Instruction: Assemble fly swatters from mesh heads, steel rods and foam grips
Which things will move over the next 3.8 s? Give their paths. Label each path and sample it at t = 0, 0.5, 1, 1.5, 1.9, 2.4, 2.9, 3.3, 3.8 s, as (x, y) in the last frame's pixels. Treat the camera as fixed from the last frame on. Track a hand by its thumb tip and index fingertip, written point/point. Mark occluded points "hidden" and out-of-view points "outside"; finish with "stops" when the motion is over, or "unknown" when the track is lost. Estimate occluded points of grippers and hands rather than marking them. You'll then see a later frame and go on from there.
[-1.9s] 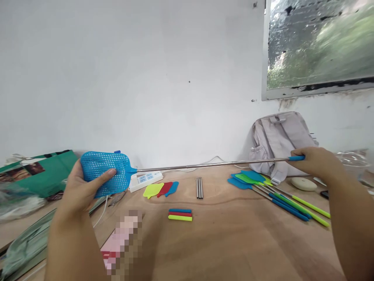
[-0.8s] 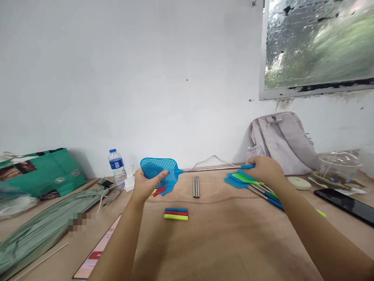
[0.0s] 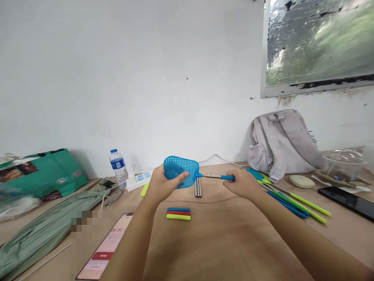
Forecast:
blue fly swatter: (204, 176) (195, 185) (263, 178) (266, 184) stops
neon yellow mesh swatter head: (145, 189) (145, 189) (145, 189) (145, 189) (145, 189) (149, 190) (153, 190) (155, 191) hidden
telescopic steel rod: (200, 188) (200, 188) (200, 188) (200, 188) (200, 188) (200, 188) (199, 186) (203, 186) (208, 185)
left hand: (188, 173)/(181, 174) (164, 161)/(158, 155) (139, 160)/(138, 161) (135, 164)/(132, 165) (155, 188)/(158, 181) (158, 199)/(154, 189) (156, 197)/(156, 191) (155, 198)/(157, 192) (150, 192)/(154, 184)
right hand: (227, 181)/(232, 185) (224, 196)/(219, 191) (283, 192)/(282, 192) (275, 197)/(274, 194) (219, 214)/(215, 213) (200, 191)/(199, 192) (201, 193)/(200, 193) (206, 194)/(206, 192) (210, 186)/(212, 184)

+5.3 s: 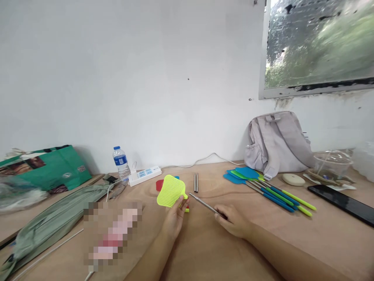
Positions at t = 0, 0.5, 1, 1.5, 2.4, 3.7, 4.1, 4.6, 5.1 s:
neon yellow mesh swatter head: (172, 191) (170, 191) (169, 189) (170, 190) (184, 177) (252, 196) (252, 198) (252, 200) (256, 201)
telescopic steel rod: (206, 205) (206, 207) (206, 207) (207, 207) (207, 215) (212, 213) (211, 212) (212, 209) (213, 205)
left hand: (183, 197)/(180, 194) (183, 197)/(180, 194) (184, 197)/(182, 194) (189, 199)/(187, 196) (194, 204)/(197, 202) (185, 214)/(189, 213) (185, 218)/(190, 215) (190, 218)/(194, 213) (195, 209)/(193, 211)
right hand: (216, 216)/(220, 221) (216, 216)/(219, 222) (215, 216)/(222, 223) (214, 215)/(223, 224) (204, 216)/(208, 233) (213, 207)/(217, 206) (213, 207)/(217, 205) (213, 207)/(219, 205) (217, 202)/(225, 205)

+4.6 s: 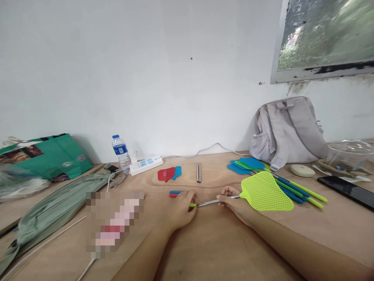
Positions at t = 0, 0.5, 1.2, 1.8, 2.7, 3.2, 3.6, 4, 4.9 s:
neon yellow mesh swatter head: (266, 192) (269, 193) (271, 187) (272, 195) (312, 229) (328, 246) (330, 249) (265, 198) (260, 192)
telescopic steel rod: (217, 201) (219, 197) (224, 198) (231, 208) (252, 237) (258, 246) (259, 246) (230, 207) (218, 197)
neon yellow foam grip: (191, 205) (194, 205) (201, 204) (217, 213) (228, 238) (229, 244) (232, 244) (219, 210) (193, 202)
left hand: (193, 208)/(197, 203) (199, 199)/(196, 201) (198, 209)/(206, 204) (212, 218)/(219, 215) (236, 244)/(232, 244) (240, 251)/(235, 252) (242, 251)/(233, 249) (216, 215)/(218, 212) (201, 207)/(213, 197)
right hand: (217, 197)/(223, 195) (222, 192)/(230, 195) (234, 182)/(231, 193) (231, 199)/(226, 197) (247, 225)/(247, 235) (248, 234)/(247, 244) (244, 236)/(242, 244) (220, 203)/(222, 206) (226, 189)/(229, 204)

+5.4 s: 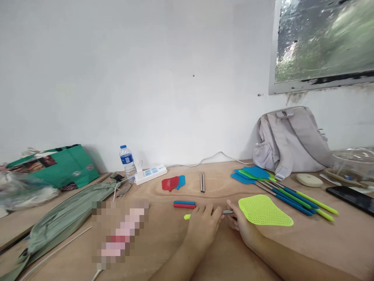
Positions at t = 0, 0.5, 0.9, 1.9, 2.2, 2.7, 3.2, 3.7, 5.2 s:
neon yellow mesh swatter head: (264, 211) (260, 200) (269, 186) (270, 179) (271, 186) (265, 171) (294, 171) (330, 177) outside
telescopic steel rod: (224, 212) (221, 209) (226, 200) (231, 206) (225, 210) (231, 208) (228, 200) (223, 191) (223, 182)
neon yellow foam grip: (195, 215) (189, 219) (191, 223) (194, 233) (192, 227) (197, 243) (177, 222) (154, 201) (114, 209)
left hand: (220, 217)/(219, 215) (212, 214)/(212, 219) (204, 208)/(203, 217) (213, 221)/(217, 219) (219, 223)/(223, 216) (228, 227)/(225, 222) (208, 216)/(208, 214) (177, 196)/(179, 200) (145, 198)/(147, 204)

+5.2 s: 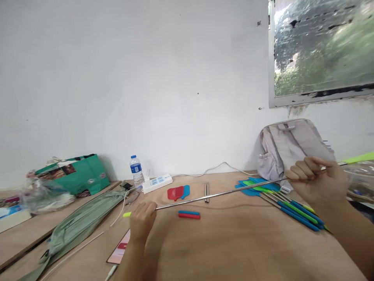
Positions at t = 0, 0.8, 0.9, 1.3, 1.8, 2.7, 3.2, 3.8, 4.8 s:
neon yellow mesh swatter head: (361, 158) (346, 200) (343, 200) (344, 207) (326, 205) (319, 211) (303, 225) (296, 220) (269, 214)
telescopic steel rod: (225, 193) (224, 207) (223, 207) (225, 210) (226, 207) (231, 210) (233, 217) (231, 215) (218, 216)
neon yellow foam grip: (129, 214) (139, 213) (140, 213) (141, 213) (160, 208) (177, 211) (199, 216) (199, 215) (181, 217)
left hand: (153, 206)/(155, 212) (146, 202)/(141, 207) (145, 203)/(140, 211) (144, 204)/(141, 214) (159, 207)/(158, 213) (176, 213)/(176, 214) (195, 219)/(197, 221) (201, 219)/(198, 220) (187, 220)/(183, 221)
right hand: (311, 165)/(322, 175) (306, 187)/(310, 199) (316, 191)/(312, 200) (322, 196)/(317, 205) (297, 195)/(295, 202) (284, 198)/(277, 201) (266, 206)/(258, 209) (263, 203)/(257, 208) (264, 219)/(259, 217)

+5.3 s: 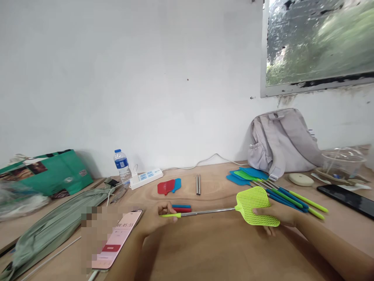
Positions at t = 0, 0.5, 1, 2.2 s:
neon yellow mesh swatter head: (257, 207) (258, 207) (255, 210) (213, 164)
telescopic steel rod: (207, 212) (209, 211) (209, 214) (196, 185)
neon yellow foam grip: (170, 215) (172, 216) (177, 218) (186, 197)
left hand: (178, 220)/(171, 216) (179, 220)/(172, 217) (186, 222)/(180, 220) (186, 196)/(182, 202)
right hand: (252, 213)/(245, 210) (254, 212)/(245, 210) (249, 216)/(244, 220) (220, 205)/(215, 197)

